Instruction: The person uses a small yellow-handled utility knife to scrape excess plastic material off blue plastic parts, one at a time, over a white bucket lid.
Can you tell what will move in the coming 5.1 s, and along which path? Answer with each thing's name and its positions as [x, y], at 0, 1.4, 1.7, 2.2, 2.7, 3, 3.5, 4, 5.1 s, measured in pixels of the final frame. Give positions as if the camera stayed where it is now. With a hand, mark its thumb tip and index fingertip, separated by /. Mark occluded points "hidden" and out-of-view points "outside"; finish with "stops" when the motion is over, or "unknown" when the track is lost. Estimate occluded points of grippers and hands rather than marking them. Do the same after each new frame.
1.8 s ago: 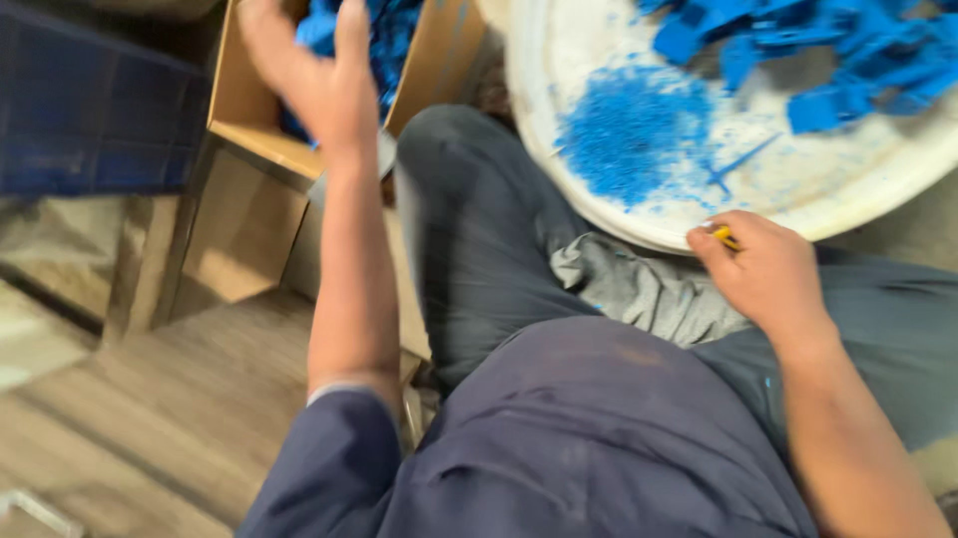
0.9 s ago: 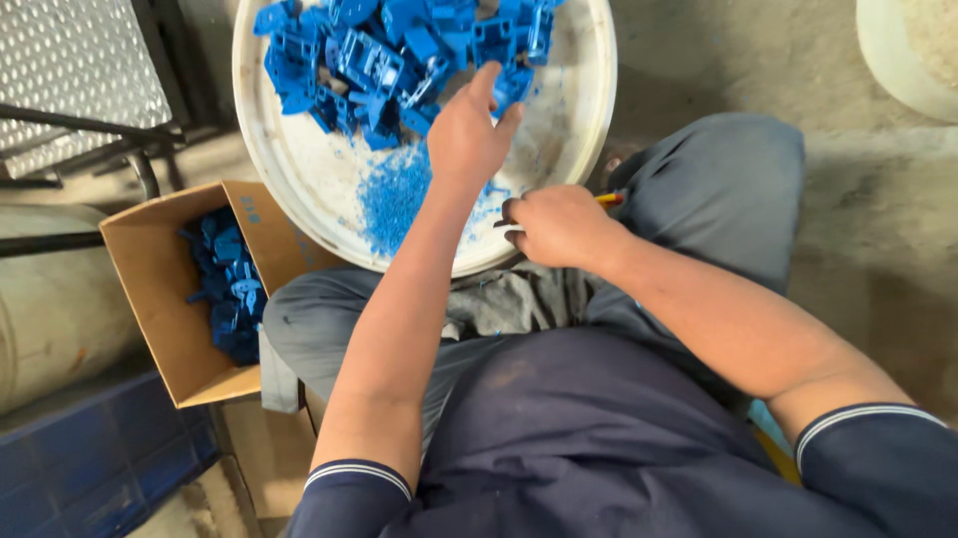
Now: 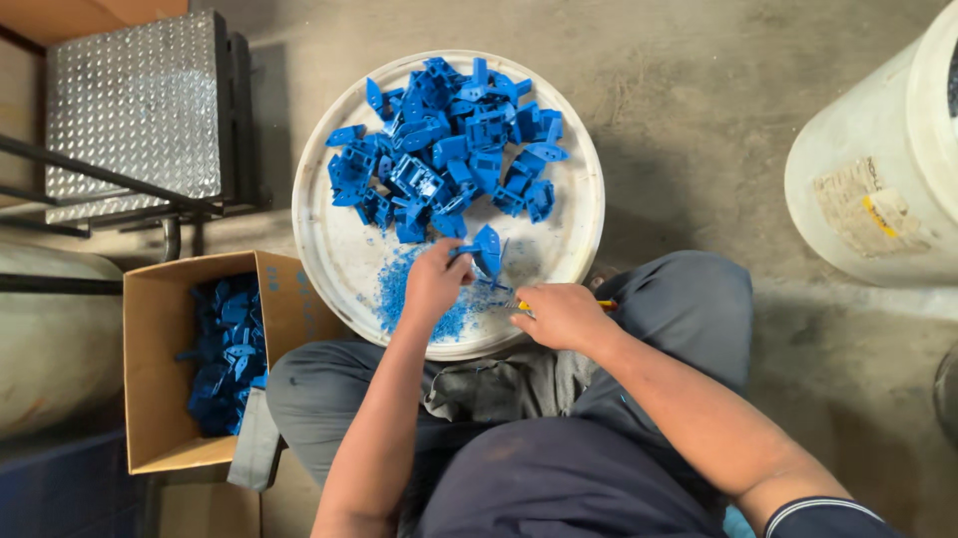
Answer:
yellow-handled utility knife: [557, 306] [519, 293] [493, 292] [486, 296] [486, 303] [507, 303] [506, 307] [508, 309] [490, 290]
blue plastic part: [484, 251] [485, 292] [472, 302] [473, 314] [478, 320] [468, 321] [449, 316] [467, 313] [466, 303]
left hand: [467, 259]/[466, 248] [482, 298]/[476, 280] [466, 293]/[471, 285] [456, 273]/[468, 283] [463, 283]/[469, 286] [457, 285]/[458, 285] [444, 280]/[444, 282] [456, 278]/[457, 278] [445, 273]/[478, 288]
right hand: [512, 320]/[518, 300] [493, 302]/[514, 289] [484, 290]/[483, 285] [467, 322]/[474, 294] [457, 349]/[481, 301] [451, 342]/[482, 310] [443, 341]/[476, 319] [452, 338]/[483, 323] [461, 325]/[493, 296]

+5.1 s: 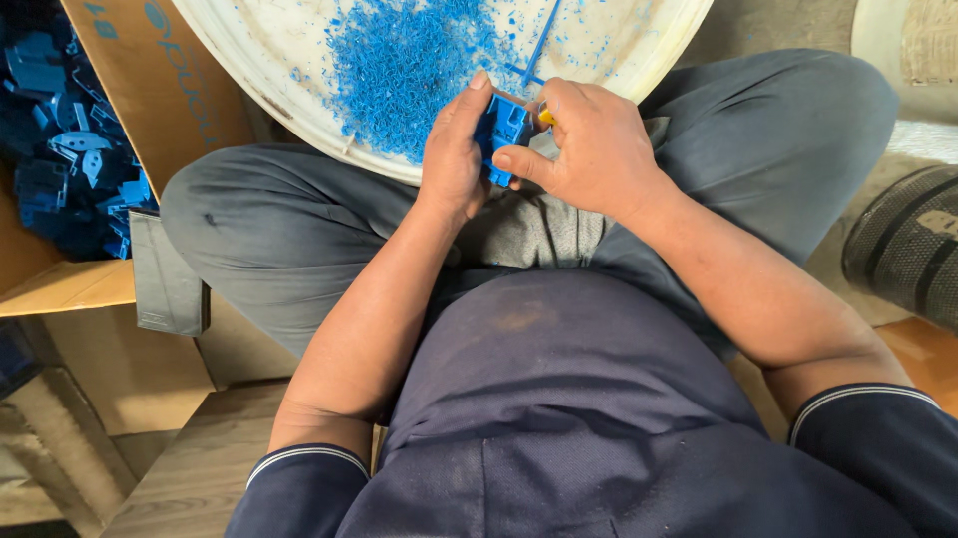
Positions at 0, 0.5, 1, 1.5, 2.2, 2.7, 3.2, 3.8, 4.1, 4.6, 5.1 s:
yellow-handled utility knife: [549, 117] [543, 124] [554, 116] [546, 122] [557, 110] [546, 124] [547, 134] [552, 118] [542, 128] [543, 123] [537, 132]
blue plastic part: [504, 134] [508, 137] [496, 126] [510, 130] [503, 120] [508, 113] [507, 110] [503, 127] stops
left hand: [474, 76]/[520, 107] [485, 76]/[517, 105] [458, 72]/[478, 111] [482, 80]/[490, 117] [478, 74]/[486, 105] [499, 116]/[486, 104] [504, 111]/[490, 105] [495, 82]/[496, 100] [504, 87]/[502, 110] stops
right hand: [498, 170]/[550, 127] [496, 164]/[545, 124] [506, 160]/[546, 129] [506, 154]/[550, 120] [507, 150]/[554, 117] [501, 155]/[541, 126] [504, 147]/[549, 140] [504, 176]/[542, 119] [497, 202]/[537, 126] [496, 203]/[539, 123] [495, 194]/[540, 137]

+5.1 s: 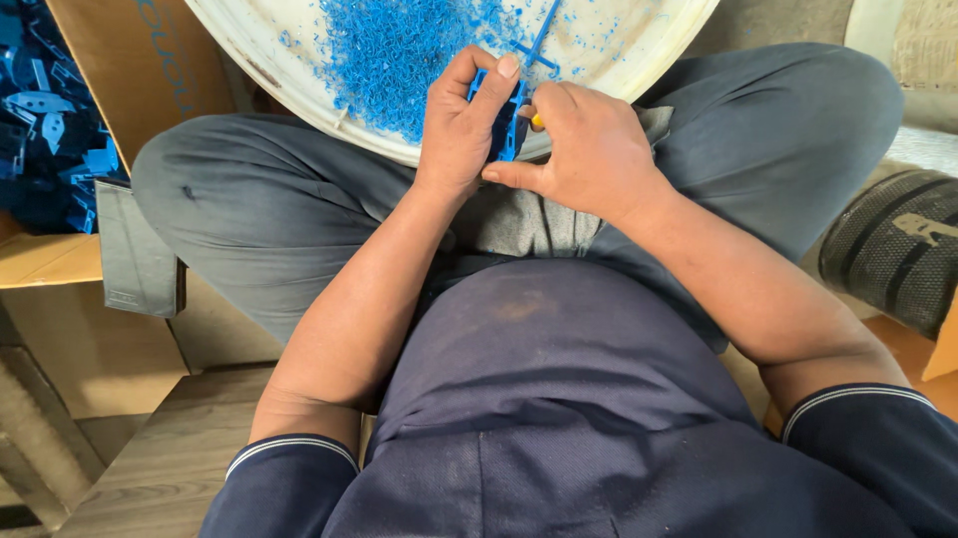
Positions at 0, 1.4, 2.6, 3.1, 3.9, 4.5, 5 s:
yellow-handled utility knife: [539, 120] [538, 124] [553, 103] [554, 108] [553, 119] stops
blue plastic part: [504, 120] [502, 113] [497, 89] [498, 88] stops
left hand: [509, 67]/[504, 92] [504, 54]/[500, 83] [454, 54]/[465, 63] stops
right hand: [492, 182]/[541, 125] [489, 171]/[536, 123] [501, 137]/[554, 117] [503, 131]/[556, 116] [506, 130]/[547, 125] stops

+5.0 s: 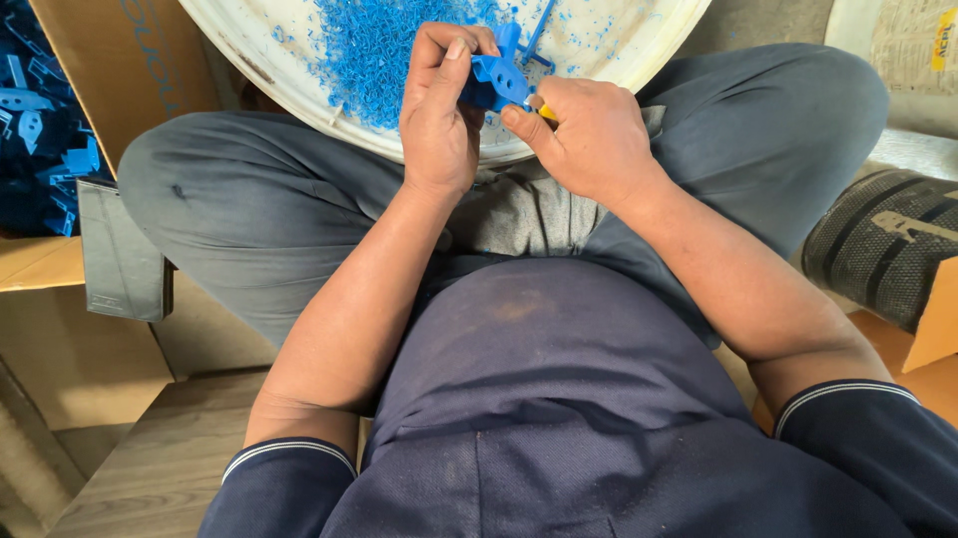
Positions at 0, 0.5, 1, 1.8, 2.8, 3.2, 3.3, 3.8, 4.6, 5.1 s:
yellow-handled utility knife: [548, 111] [543, 85] [567, 90] [538, 93] [539, 95] [538, 93] [539, 93] [538, 90] [528, 93] [549, 96]
blue plastic part: [497, 76] [486, 88] [497, 122] [482, 84] [488, 82] [487, 83] [488, 83] [488, 83] [484, 87] [490, 98]
left hand: [456, 46]/[466, 56] [456, 46]/[464, 50] [491, 56]/[493, 78] [476, 38]/[466, 53] [483, 42]/[469, 64] [477, 41]/[466, 65] [479, 37]/[469, 63] [482, 38]/[466, 64] [488, 40]/[466, 69] [503, 43]/[481, 70]
right hand: [503, 116]/[545, 121] [534, 88]/[546, 90] [519, 75]/[546, 75] [489, 140]/[521, 91] [490, 134]/[549, 108] [490, 134]/[546, 103] [491, 133]/[546, 102] [489, 129]/[536, 91] [487, 136]/[526, 94] [490, 148]/[532, 104]

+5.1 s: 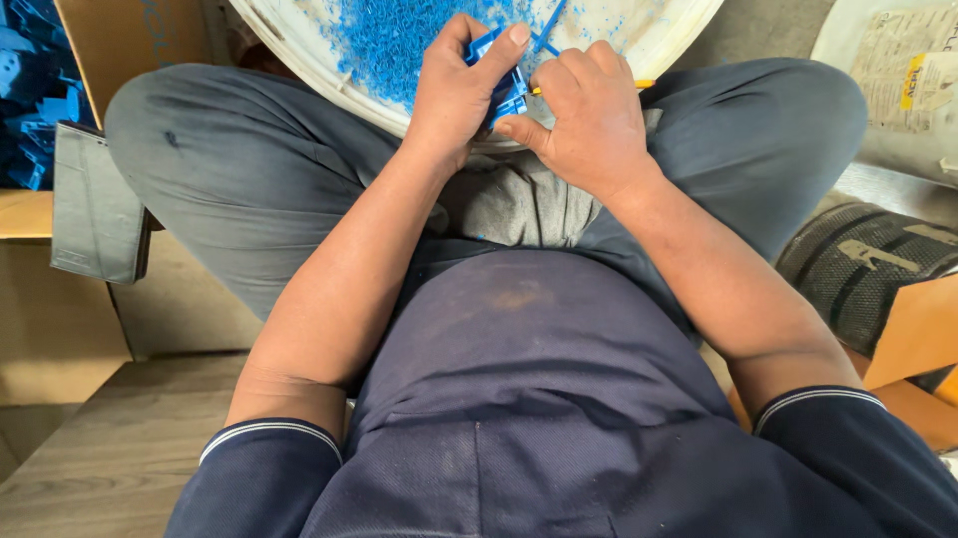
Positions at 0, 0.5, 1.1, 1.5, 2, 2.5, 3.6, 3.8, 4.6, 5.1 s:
yellow-handled utility knife: [561, 88] [562, 103] [581, 76] [551, 88] [545, 99] [549, 101] [537, 118] [545, 107] stops
blue plastic part: [501, 84] [510, 87] [526, 82] [511, 112] [511, 112] [516, 113] [512, 102] [514, 106] stops
left hand: [522, 30]/[495, 56] [521, 31]/[503, 54] [517, 39]/[513, 11] [520, 32]/[521, 33] stops
right hand: [497, 132]/[543, 94] [501, 141]/[551, 114] [544, 77]/[563, 70] [502, 157]/[538, 91] [495, 162]/[540, 98] [497, 158]/[542, 99] [493, 143]/[539, 119] [496, 150]/[539, 105] [490, 154]/[540, 104] [491, 155]/[543, 114]

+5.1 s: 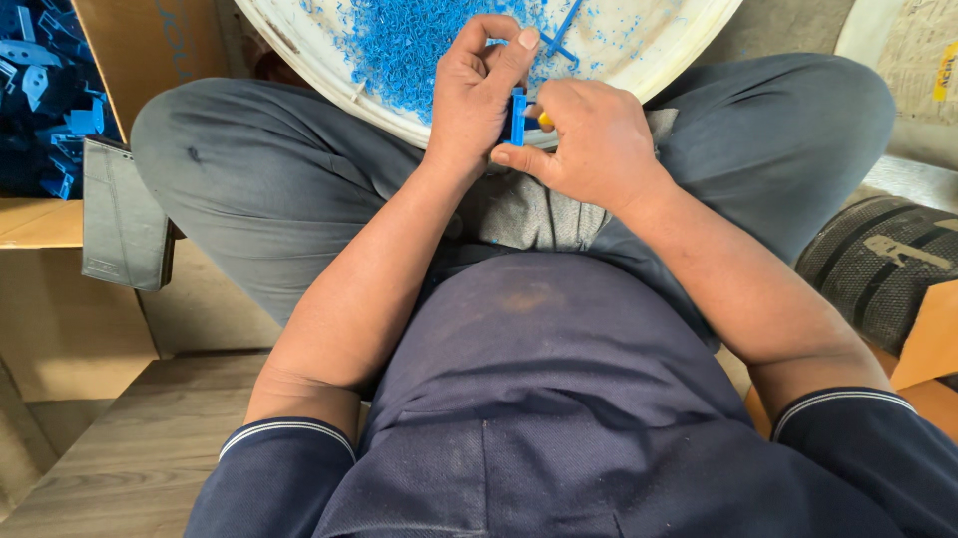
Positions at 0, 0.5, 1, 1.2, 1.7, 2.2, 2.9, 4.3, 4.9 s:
yellow-handled utility knife: [545, 118] [545, 123] [542, 135] [547, 120] [557, 115] [573, 86] [564, 80] [575, 102] [575, 95]
blue plastic part: [518, 118] [515, 113] [515, 113] [514, 115] [514, 110] [507, 106] [519, 101] [518, 79] [542, 69]
left hand: [532, 40]/[524, 42] [526, 35]/[518, 43] [524, 38]/[514, 45] [522, 40]/[513, 47] [509, 41]/[508, 43] [492, 46]/[511, 60] [506, 35]/[523, 63] [498, 34]/[507, 56] [520, 87]/[519, 80]
right hand: [495, 164]/[545, 121] [493, 158]/[549, 128] [493, 158]/[547, 137] [494, 158]/[544, 124] [522, 127]/[550, 121] [518, 139]/[559, 89] [505, 156]/[560, 83] [526, 121]/[565, 115] [528, 118]/[566, 94]

